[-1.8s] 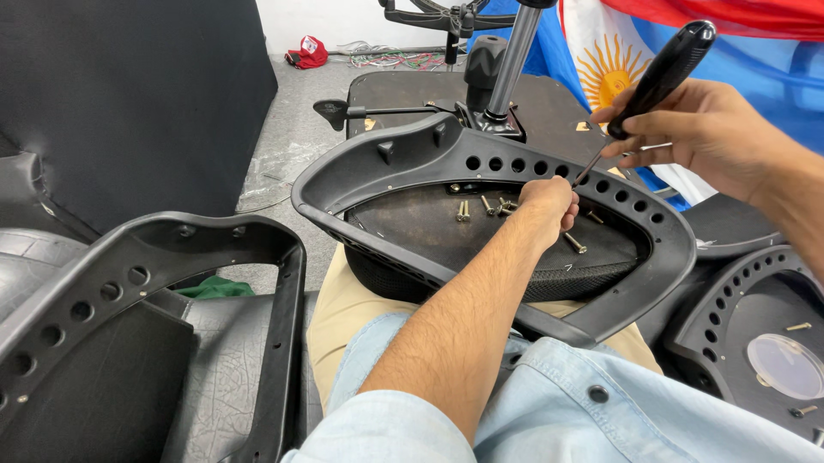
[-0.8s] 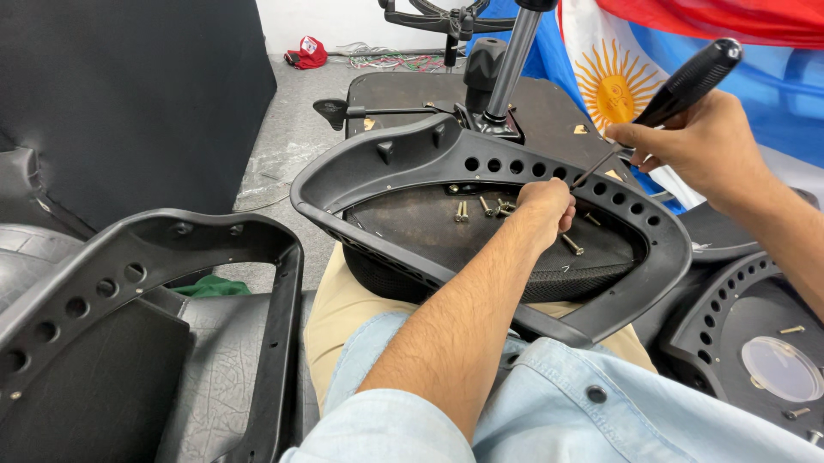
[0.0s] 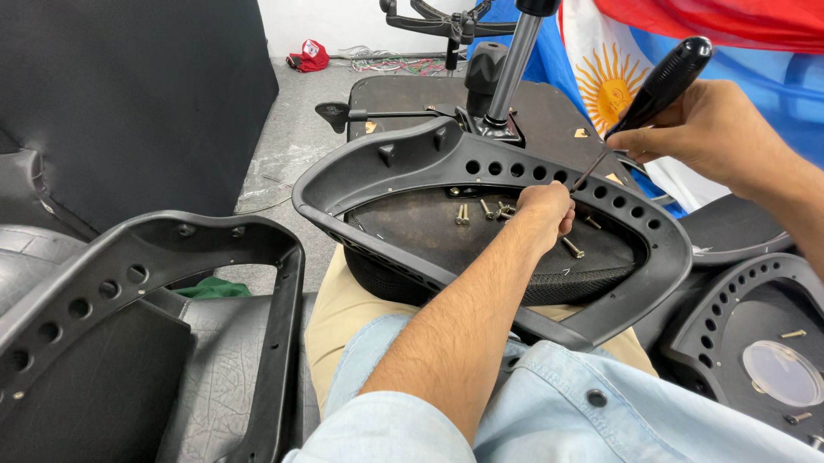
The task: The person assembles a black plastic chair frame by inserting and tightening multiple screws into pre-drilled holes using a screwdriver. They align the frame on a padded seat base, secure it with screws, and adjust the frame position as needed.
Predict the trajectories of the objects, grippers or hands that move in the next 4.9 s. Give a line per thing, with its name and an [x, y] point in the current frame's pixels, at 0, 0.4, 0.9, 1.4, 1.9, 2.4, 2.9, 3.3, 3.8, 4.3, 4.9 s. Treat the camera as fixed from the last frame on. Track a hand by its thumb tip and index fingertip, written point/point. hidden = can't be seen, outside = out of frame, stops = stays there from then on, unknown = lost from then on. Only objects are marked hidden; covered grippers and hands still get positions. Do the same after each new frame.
black-handled screwdriver: [650, 100] [645, 104] [639, 104] [642, 103] [640, 107] [642, 102] [664, 104] [647, 101] [633, 98] [640, 106] [633, 99]
right hand: [621, 143]/[627, 130] [630, 139]/[616, 123] [601, 143]/[611, 130] [624, 140]/[615, 125] [622, 147]/[608, 128] [607, 141]/[608, 125] [625, 142]/[634, 135] [629, 136]/[614, 127] [608, 140]/[610, 127] [621, 144]/[612, 127] [620, 141]/[604, 123]

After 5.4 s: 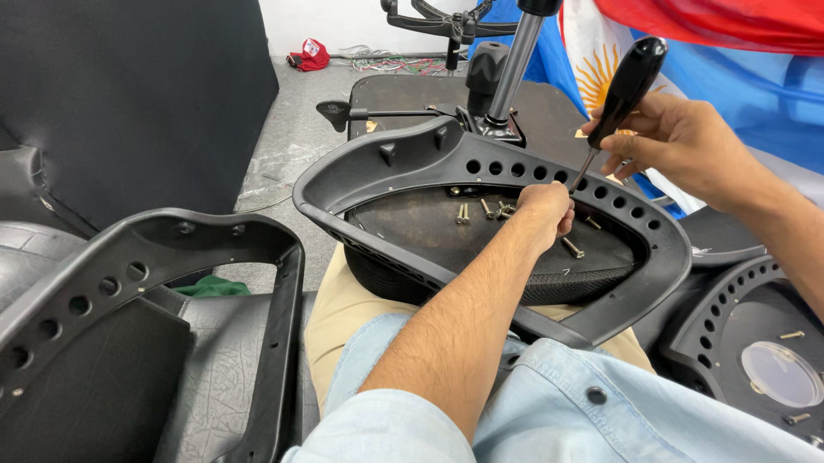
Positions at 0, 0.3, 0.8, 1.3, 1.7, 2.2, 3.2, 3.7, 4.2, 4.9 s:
black-handled screwdriver: [622, 99] [612, 104] [632, 102] [641, 102] [648, 106] [654, 105] [572, 216] [547, 245] [555, 245] [556, 244]
left hand: [557, 185]/[570, 204] [557, 184]/[571, 203] [555, 182]/[569, 203] [554, 183]/[568, 204] [554, 184]/[568, 204] [552, 186]/[566, 206] [495, 166]/[500, 168] [535, 201]/[532, 196] [536, 205]/[529, 203] [534, 209]/[528, 211]
right hand: [609, 142]/[593, 125] [598, 146]/[597, 128] [615, 143]/[601, 128] [614, 145]/[623, 128] [610, 152]/[620, 138] [609, 149]/[617, 134] [578, 239]/[580, 226] [574, 247]/[568, 232] [588, 249]/[586, 238] [582, 249]/[579, 238]

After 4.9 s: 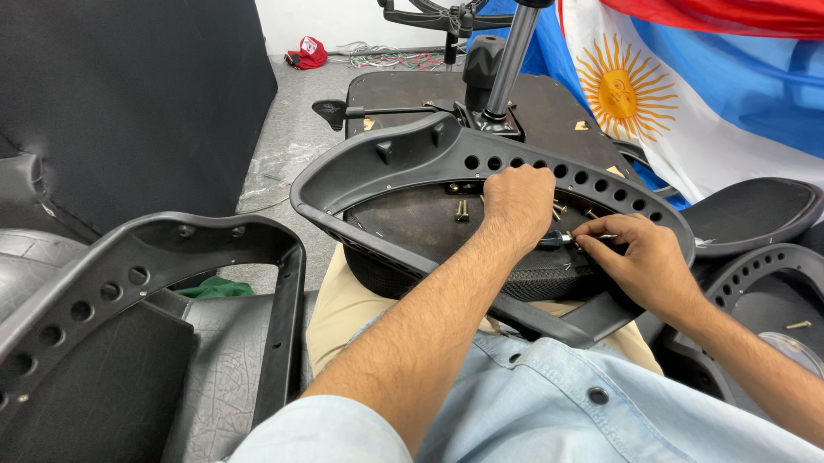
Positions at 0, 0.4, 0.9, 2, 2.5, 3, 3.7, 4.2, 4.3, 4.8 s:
black-handled screwdriver: [554, 239] [553, 240] [533, 240] [533, 240] [533, 240] [533, 240] [533, 240] [533, 240] [533, 240] hidden
black plastic armrest frame with holes: [505, 159] [505, 159] [505, 159] [509, 164] [506, 164] [501, 112] [465, 130] [431, 156] stops
left hand: [534, 205]/[527, 206] [529, 209]/[525, 207] [595, 178]/[584, 200] [447, 163]/[469, 102] [454, 191]/[459, 113] [420, 148]/[411, 64] [396, 174]/[363, 117] [515, 157]/[515, 171] [537, 154]/[536, 170] [550, 157]/[554, 171]
right hand: [583, 244]/[579, 232] [583, 244]/[580, 232] [600, 204]/[605, 183] [686, 207]/[684, 211] [687, 207]/[678, 211] [666, 119]/[669, 119] [577, 128]/[578, 130] [565, 146]/[565, 147] [566, 147]/[564, 146] [580, 164]/[576, 152]

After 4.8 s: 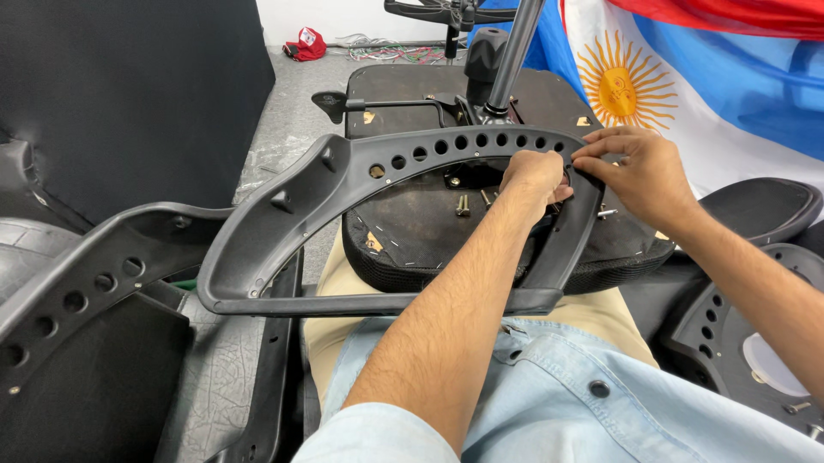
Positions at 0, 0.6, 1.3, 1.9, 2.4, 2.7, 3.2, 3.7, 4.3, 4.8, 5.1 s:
left hand: [554, 155]/[558, 170] [558, 150]/[556, 181] [559, 157]/[554, 178] [560, 163]/[555, 180] [562, 162]/[554, 171] [562, 167]/[568, 175] [563, 152]/[566, 170] [562, 158]/[562, 169] [568, 162]/[566, 165] stops
right hand: [584, 164]/[581, 151] [574, 174]/[573, 162] [578, 166]/[577, 166] [572, 165]/[571, 158] [577, 165]/[577, 154] [578, 164]/[573, 158] [580, 163]/[577, 164] [578, 162]/[577, 167] [582, 166]/[580, 169] [598, 232]/[604, 191] [596, 232]/[603, 201]

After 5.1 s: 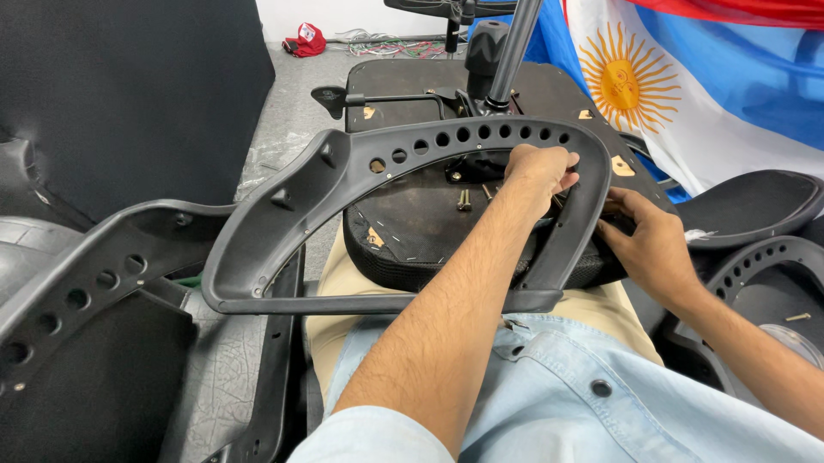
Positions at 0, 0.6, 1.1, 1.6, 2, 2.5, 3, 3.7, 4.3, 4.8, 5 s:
black-handled screwdriver: hidden [532, 221] [516, 226] [499, 239] [506, 239] [734, 73] [700, 67] [665, 66] [645, 55] [645, 54] [652, 48]
left hand: [572, 158]/[566, 162] [570, 160]/[563, 161] [572, 160]/[567, 166] [577, 164]/[574, 179] [575, 165]/[572, 181] [569, 158]/[570, 164] [557, 151]/[563, 163] [559, 143]/[558, 155] stops
right hand: [596, 225]/[604, 194] [551, 245]/[548, 222] [533, 241]/[520, 213] [509, 262]/[486, 215] [527, 260]/[501, 215] [765, 61]/[764, 42] [694, 79]/[729, 40] [662, 87]/[658, 45] [621, 86]/[626, 64] [624, 95]/[609, 85] [616, 91]/[620, 81]

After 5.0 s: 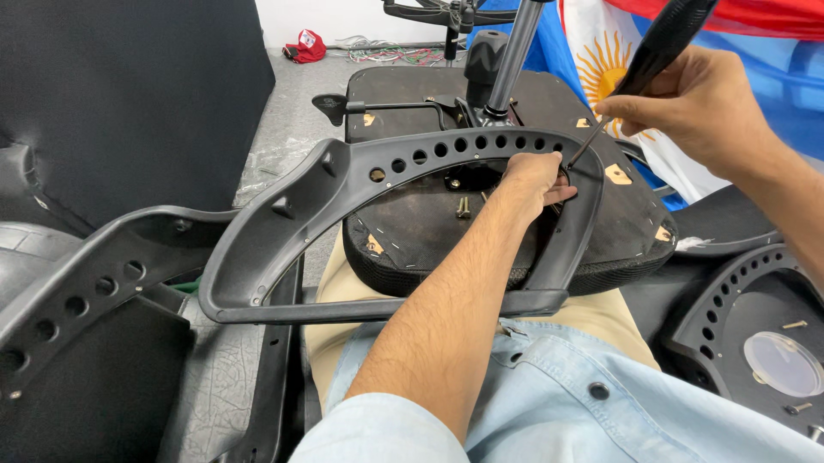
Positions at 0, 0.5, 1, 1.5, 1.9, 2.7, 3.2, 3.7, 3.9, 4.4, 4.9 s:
right hand: [611, 105]/[615, 96] [623, 103]/[609, 93] [614, 96]/[611, 75] [607, 111]/[626, 88] [633, 104]/[615, 87] [621, 110]/[615, 96] [629, 104]/[616, 84] [605, 111]/[612, 104] [620, 105]/[609, 94] [613, 107]/[610, 99] [606, 114]/[596, 93]

